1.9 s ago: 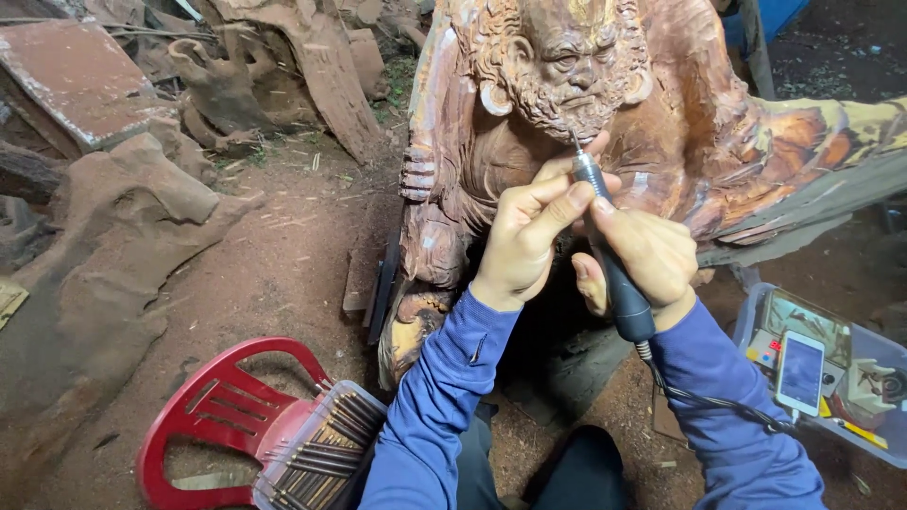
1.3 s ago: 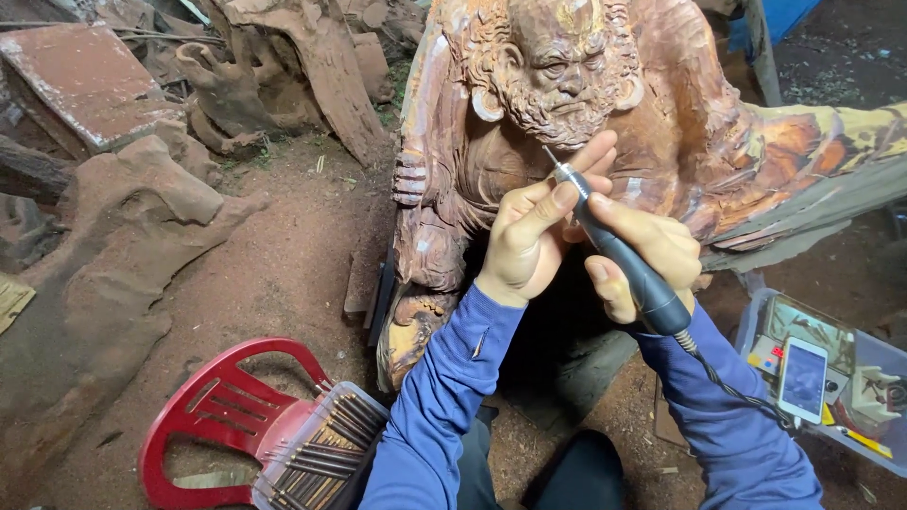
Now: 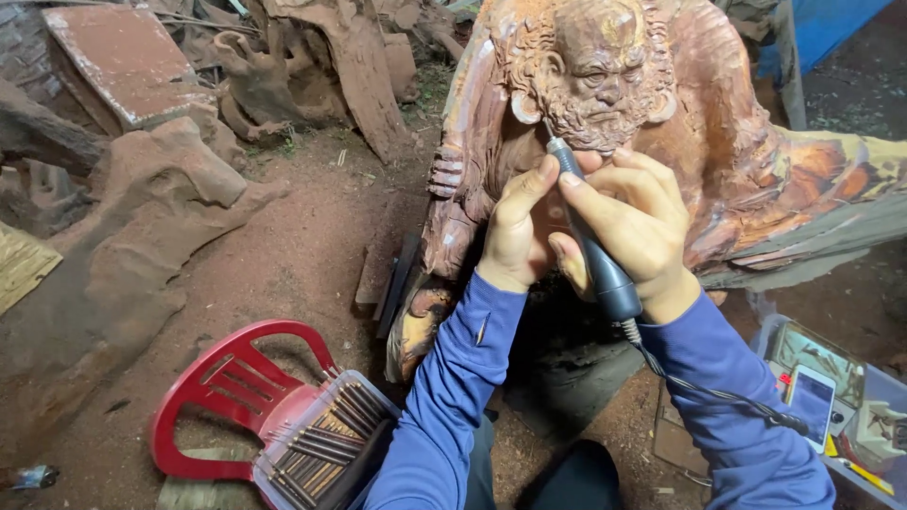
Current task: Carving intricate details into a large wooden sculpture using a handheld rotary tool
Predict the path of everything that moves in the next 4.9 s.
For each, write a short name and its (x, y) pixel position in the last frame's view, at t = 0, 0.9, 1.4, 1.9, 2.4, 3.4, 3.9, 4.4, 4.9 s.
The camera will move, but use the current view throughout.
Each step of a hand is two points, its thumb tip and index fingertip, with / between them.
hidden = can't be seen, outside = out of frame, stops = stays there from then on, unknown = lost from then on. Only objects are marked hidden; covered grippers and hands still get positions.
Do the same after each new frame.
black corded rotary carving tool: (591, 234) (585, 233) (587, 228) (594, 236) (663, 287) (645, 238) (677, 269) (680, 272) (631, 235)
left hand: (548, 163)/(589, 159) (556, 153)/(598, 154) (557, 152)/(600, 151) (562, 157)/(603, 157) (634, 221)/(660, 211) (622, 171)/(648, 167) unknown
right hand: (548, 243)/(559, 178) (541, 234)/(558, 175) (539, 237)/(558, 172) (545, 244)/(561, 177) (623, 348)/(685, 246) (617, 261)/(656, 209) (622, 283)/(647, 241) (636, 279)/(665, 239) (597, 255)/(621, 205)

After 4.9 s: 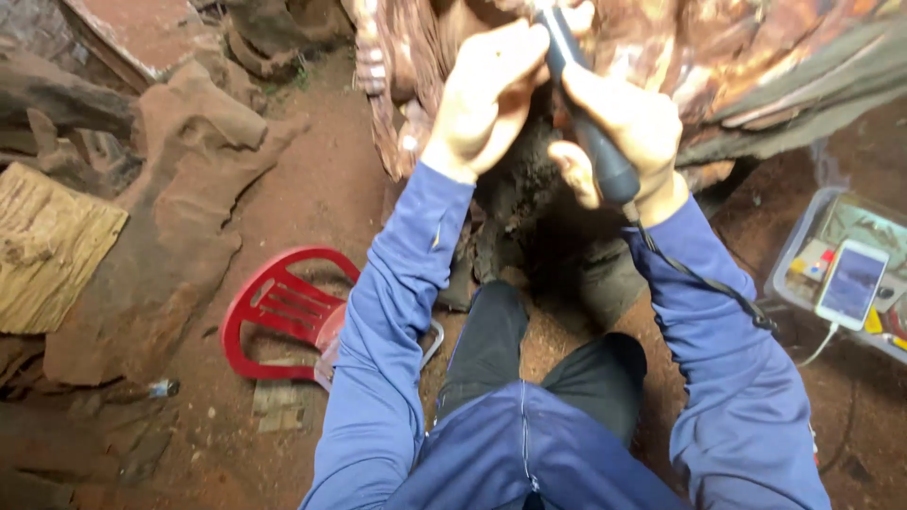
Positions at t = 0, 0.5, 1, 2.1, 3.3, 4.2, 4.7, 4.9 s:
black corded rotary carving tool: (585, 111) (568, 92) (575, 98) (588, 89) (577, 121) (581, 124) stops
left hand: (536, 48)/(556, 27) (525, 32)/(544, 24) (539, 39)/(577, 25) (557, 30)/(590, 15) (540, 62)/(575, 50) (545, 71)/(578, 66) (560, 64)/(588, 47) (561, 60)/(589, 45)
right hand: (548, 141)/(565, 74) (537, 134)/(549, 69) (541, 126)/(561, 69) (559, 116)/(581, 57) (553, 146)/(557, 91) (556, 149)/(565, 98) (565, 156)/(576, 103) (562, 151)/(573, 97)

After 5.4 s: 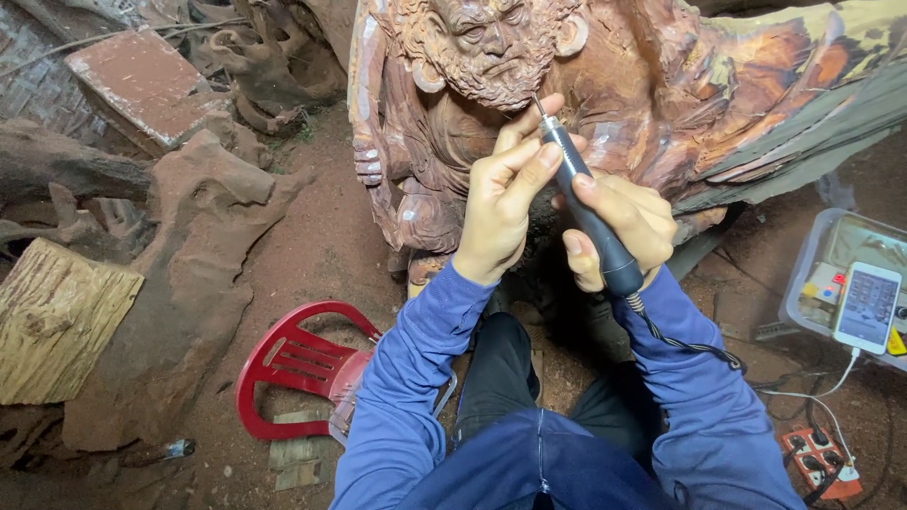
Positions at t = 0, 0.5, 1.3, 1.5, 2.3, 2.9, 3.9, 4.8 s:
black corded rotary carving tool: (588, 208) (573, 216) (585, 215) (584, 210) (584, 199) (586, 189) (586, 187) (584, 168)
left hand: (556, 153)/(579, 137) (533, 162)/(564, 146) (551, 160)/(577, 141) (551, 157)/(579, 140) (553, 144)/(584, 131) (558, 130)/(589, 122) (559, 129)/(587, 117) (547, 124)/(577, 92)
right hand: (562, 233)/(570, 180) (550, 242)/(550, 191) (562, 242)/(564, 187) (562, 237)/(566, 184) (557, 224)/(574, 171) (558, 209)/(580, 157) (560, 208)/(579, 156) (556, 198)/(575, 135)

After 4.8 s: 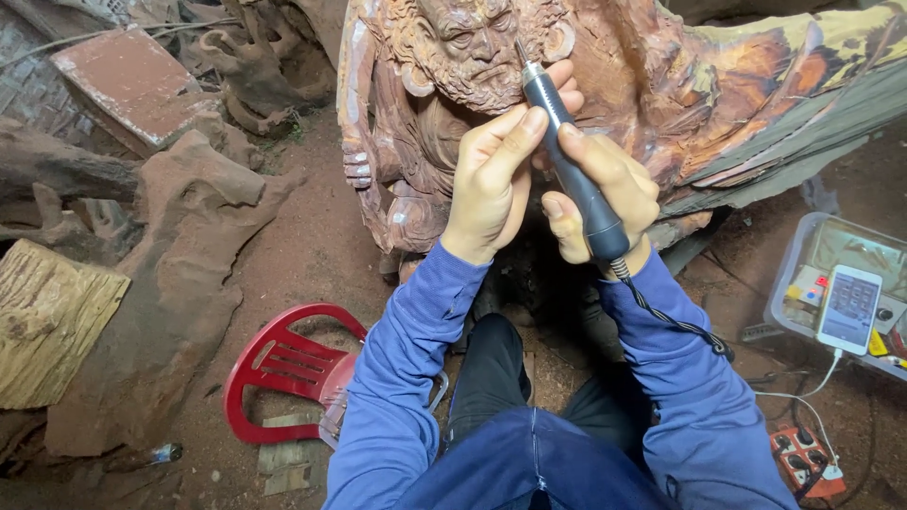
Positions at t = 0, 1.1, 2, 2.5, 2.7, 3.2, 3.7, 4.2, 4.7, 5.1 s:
black corded rotary carving tool: (574, 163) (574, 165) (575, 186) (474, 361) (410, 369) (449, 369) (511, 370) (534, 373) (534, 383) (530, 385)
left hand: (537, 119)/(567, 87) (537, 121)/(565, 86) (542, 147)/(570, 116) (431, 327)/(465, 317) (370, 347)/(391, 331) (427, 344)/(443, 335) (494, 345)/(510, 336) (519, 349)/(531, 342) (516, 359)/(530, 350) (512, 360)/(524, 351)
right hand: (545, 193)/(564, 130) (544, 194)/(561, 133) (544, 227)/(559, 167) (466, 396)/(464, 360) (493, 447)/(482, 404) (696, 361)/(701, 354) (797, 320)/(811, 307) (609, 360)/(616, 364) (651, 363)/(653, 362) (773, 336)/(790, 327)

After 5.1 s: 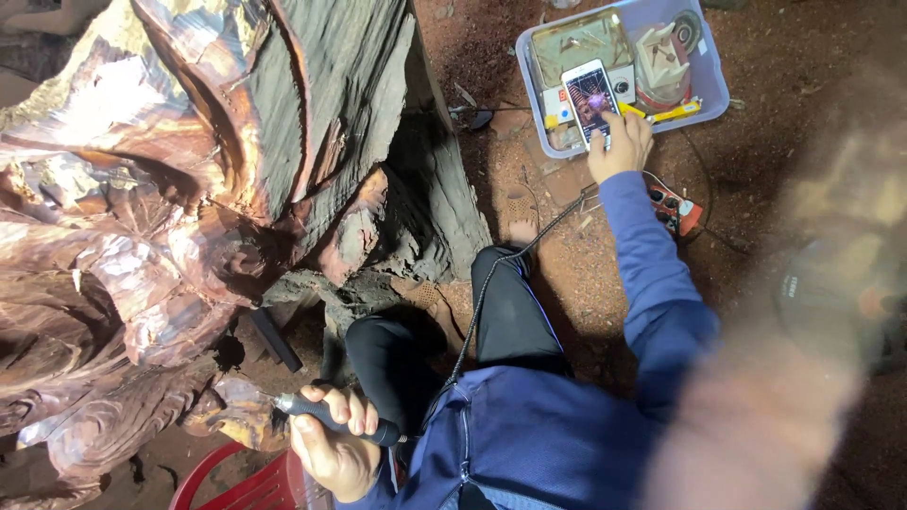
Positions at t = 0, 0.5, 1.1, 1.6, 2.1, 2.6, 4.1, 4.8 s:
black corded rotary carving tool: (336, 417) (332, 419) (333, 422) (337, 411) (314, 411) (164, 447) (44, 321) (48, 321)
left hand: (297, 417)/(313, 394) (295, 418)/(311, 395) (296, 425)/(309, 401) (301, 412)/(316, 390) (283, 414)/(300, 389) (85, 432)/(109, 399) outside outside
right hand: (595, 135)/(602, 116) (523, 161)/(524, 151) (482, 281)/(483, 277) (486, 281)/(487, 279) (483, 295)/(484, 290) (257, 466)/(168, 485) (80, 356)/(29, 311) (75, 363)/(29, 317)

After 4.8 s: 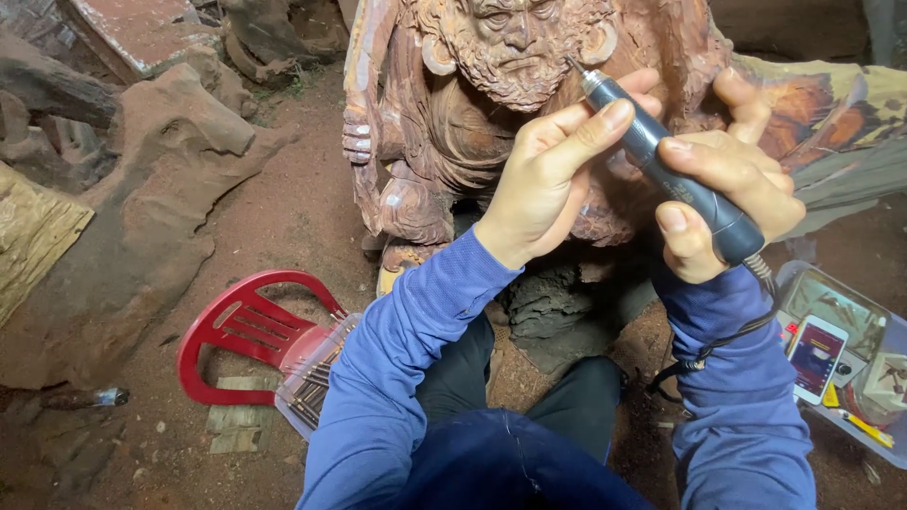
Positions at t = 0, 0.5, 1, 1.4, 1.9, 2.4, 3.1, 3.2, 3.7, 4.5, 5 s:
left hand: (614, 118)/(647, 95) (607, 109)/(641, 88) (610, 108)/(646, 86) (618, 101)/(655, 87) (616, 92)/(654, 87) (624, 95)/(663, 88) (619, 116)/(649, 96) (620, 117)/(650, 99) (614, 126)/(645, 95) (619, 139)/(643, 98) (616, 137)/(640, 98)
right hand: (661, 209)/(661, 151) (651, 205)/(653, 144) (648, 200)/(654, 142) (648, 193)/(658, 135) (638, 189)/(651, 130) (639, 191)/(654, 132) (643, 202)/(647, 147) (647, 206)/(651, 148) (650, 221)/(653, 162) (660, 230)/(659, 171) (658, 227)/(655, 170)

